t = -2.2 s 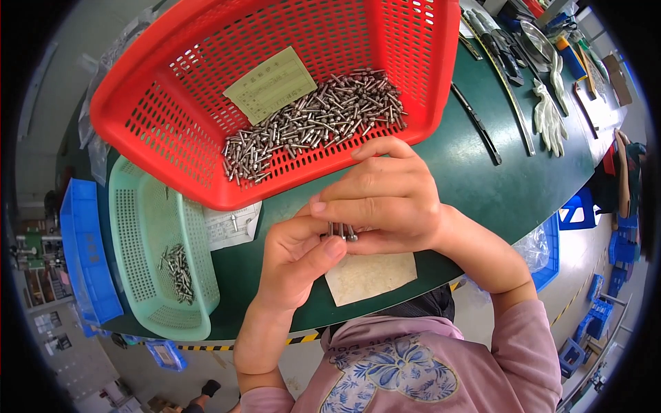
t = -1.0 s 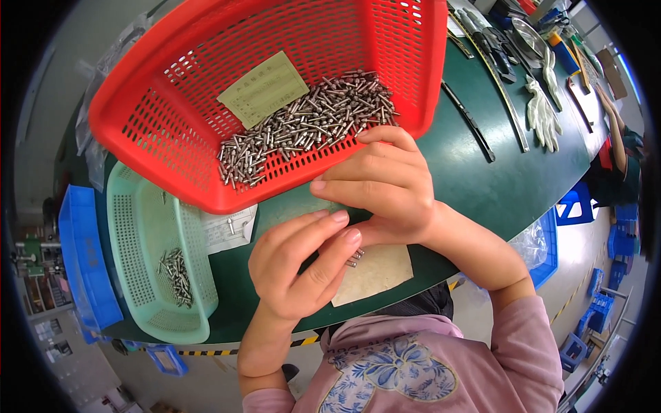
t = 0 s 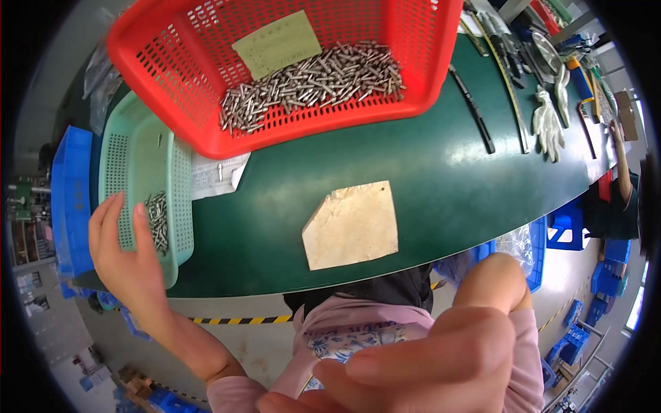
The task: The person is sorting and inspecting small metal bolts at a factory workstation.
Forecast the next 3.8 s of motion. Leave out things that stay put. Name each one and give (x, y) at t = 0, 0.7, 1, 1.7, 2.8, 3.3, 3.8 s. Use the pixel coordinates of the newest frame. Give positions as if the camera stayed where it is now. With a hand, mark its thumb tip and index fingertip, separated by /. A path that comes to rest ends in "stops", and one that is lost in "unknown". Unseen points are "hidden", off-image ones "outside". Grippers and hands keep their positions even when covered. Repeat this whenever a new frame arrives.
small bunch of metal bolts: hidden hidden hidden (348, 108) (335, 163) (336, 157) (338, 159)
left hand: (136, 211)/(121, 195) (304, 92)/(304, 83) (282, 103)/(280, 95) (295, 83)/(291, 79) (324, 148)/(321, 147) (321, 140)/(312, 136) (314, 152)/(335, 153)
right hand: (331, 404)/(316, 387) (356, 101)/(355, 101) (345, 104)/(346, 96) (353, 117)/(361, 110) (332, 183)/(319, 135) (333, 168)/(329, 136) (332, 176)/(325, 134)

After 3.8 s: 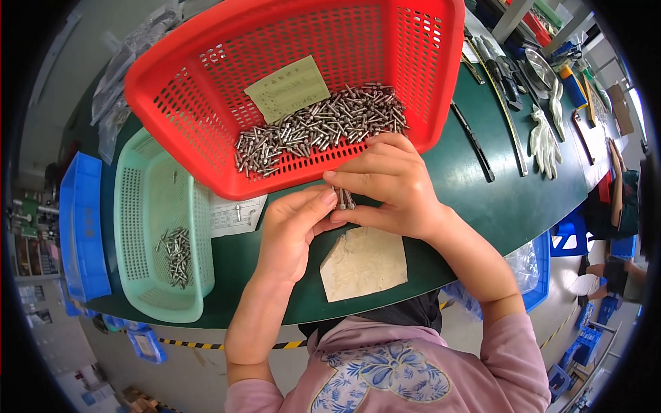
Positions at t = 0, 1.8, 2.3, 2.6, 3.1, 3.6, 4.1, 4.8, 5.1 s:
small bunch of metal bolts: (345, 199) (355, 247) (355, 246) (354, 244) (354, 244) (354, 243) (350, 231) stops
left hand: (323, 194)/(342, 193) (352, 242)/(360, 226) (350, 240)/(362, 222) (348, 238)/(361, 222) (350, 240)/(361, 222) (348, 236)/(359, 214) (321, 219)/(325, 192) (318, 231)/(349, 220) (351, 240)/(366, 232)
right hand: (340, 215)/(332, 177) (341, 268)/(331, 230) (343, 272)/(330, 229) (344, 272)/(331, 228) (345, 274)/(328, 226) (343, 262)/(332, 225) (341, 255)/(332, 214) (340, 246)/(330, 205) (344, 242)/(329, 204)

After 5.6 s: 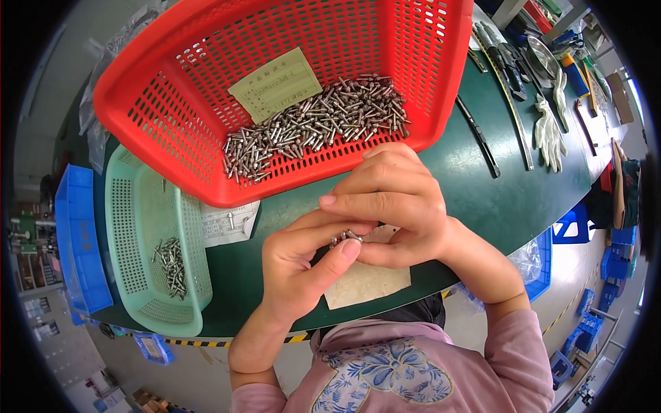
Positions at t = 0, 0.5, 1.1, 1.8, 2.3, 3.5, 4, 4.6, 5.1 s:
small bunch of metal bolts: (346, 237) (338, 237) (349, 245) (153, 264) hidden hidden hidden hidden hidden
small bunch of metal bolts: hidden hidden hidden hidden hidden (288, 156) (309, 180) (320, 200) (327, 200)
left hand: (353, 245)/(367, 229) (342, 235)/(348, 210) (333, 223)/(345, 207) (153, 265)/(147, 258) (257, 180)/(249, 176) (288, 163)/(292, 169) (306, 188)/(305, 187) (307, 199)/(316, 203) (311, 200)/(330, 199)
right hand: (347, 237)/(328, 203) (357, 223)/(336, 196) (352, 217)/(341, 191) (361, 190)/(345, 166) (351, 188)/(340, 172) (303, 145)/(309, 143) (319, 192)/(315, 174) (329, 215)/(318, 188) (335, 212)/(325, 187)

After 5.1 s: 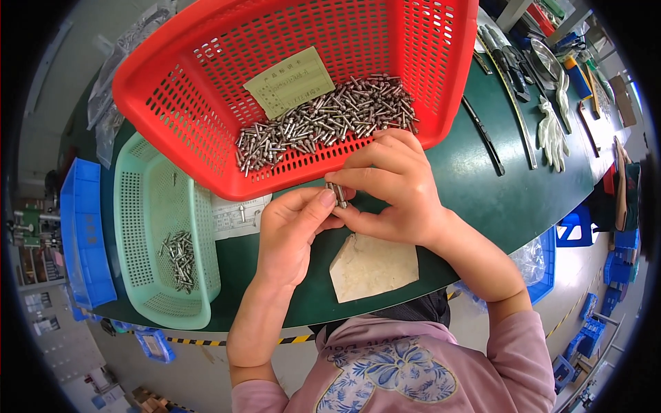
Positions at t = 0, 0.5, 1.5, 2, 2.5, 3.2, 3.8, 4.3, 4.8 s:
small bunch of metal bolts: (338, 194) (339, 199) (353, 219) (352, 225) (351, 227) (358, 258) stops
left hand: (323, 193)/(341, 193) (329, 201)/(340, 197) (303, 209)/(322, 215) (301, 213)/(306, 217) (306, 213)/(308, 215) (358, 249)/(364, 235) unknown
right hand: (345, 206)/(337, 180) (348, 211)/(337, 184) (336, 234)/(336, 194) (336, 242)/(344, 209) (335, 246)/(340, 210) (339, 273)/(337, 240) (344, 275)/(333, 240) stops

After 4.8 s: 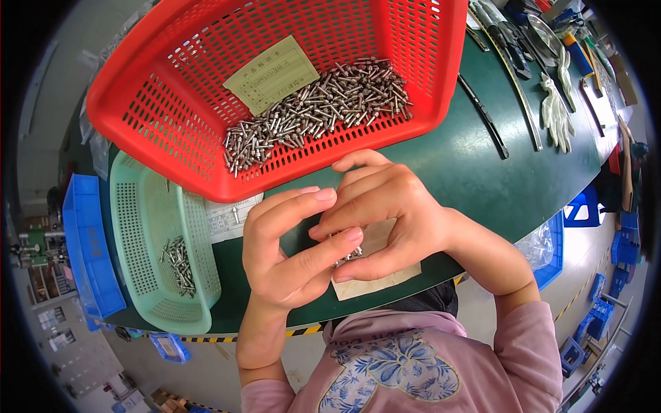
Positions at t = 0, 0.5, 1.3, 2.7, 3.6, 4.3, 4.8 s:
small bunch of metal bolts: (350, 254) (347, 248) (345, 235) (340, 233) (363, 251) (345, 228) hidden
left hand: (347, 244)/(358, 229) (339, 235)/(342, 216) (326, 246)/(346, 208) (349, 240)/(362, 221) (353, 228)/(362, 213) (334, 212)/(339, 194) (165, 274)/(155, 266)
right hand: (342, 273)/(328, 239) (341, 267)/(330, 233) (338, 237)/(323, 210) (333, 238)/(320, 195) (340, 206)/(326, 176) (348, 198)/(325, 159) (356, 167)/(342, 137)

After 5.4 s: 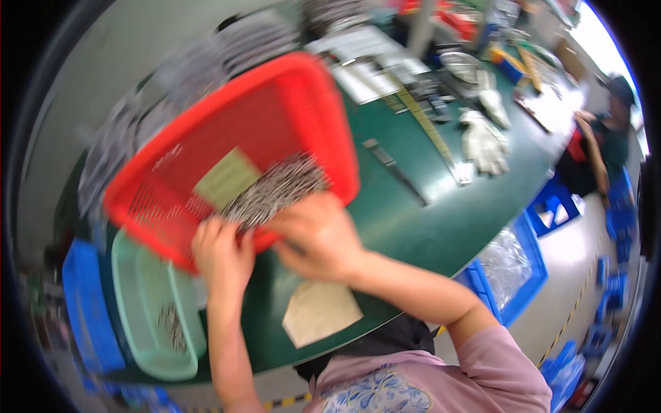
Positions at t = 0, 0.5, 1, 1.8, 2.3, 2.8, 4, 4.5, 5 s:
small bunch of metal bolts: hidden hidden hidden (247, 254) (271, 289) (286, 290) (272, 286) (269, 277) (270, 270)
left hand: (246, 234)/(238, 229) (235, 239)/(239, 229) (225, 230)/(220, 230) (235, 246)/(237, 241) (263, 286)/(265, 283) (282, 291)/(286, 283) (267, 276)/(256, 255) (257, 264)/(251, 252) (255, 266)/(261, 263)
right hand: (284, 245)/(273, 225) (266, 254)/(258, 237) (260, 245)/(258, 235) (261, 261)/(244, 242) (284, 295)/(259, 278) (296, 295)/(273, 279) (282, 294)/(269, 277) (276, 289)/(267, 270) (278, 280)/(268, 263)

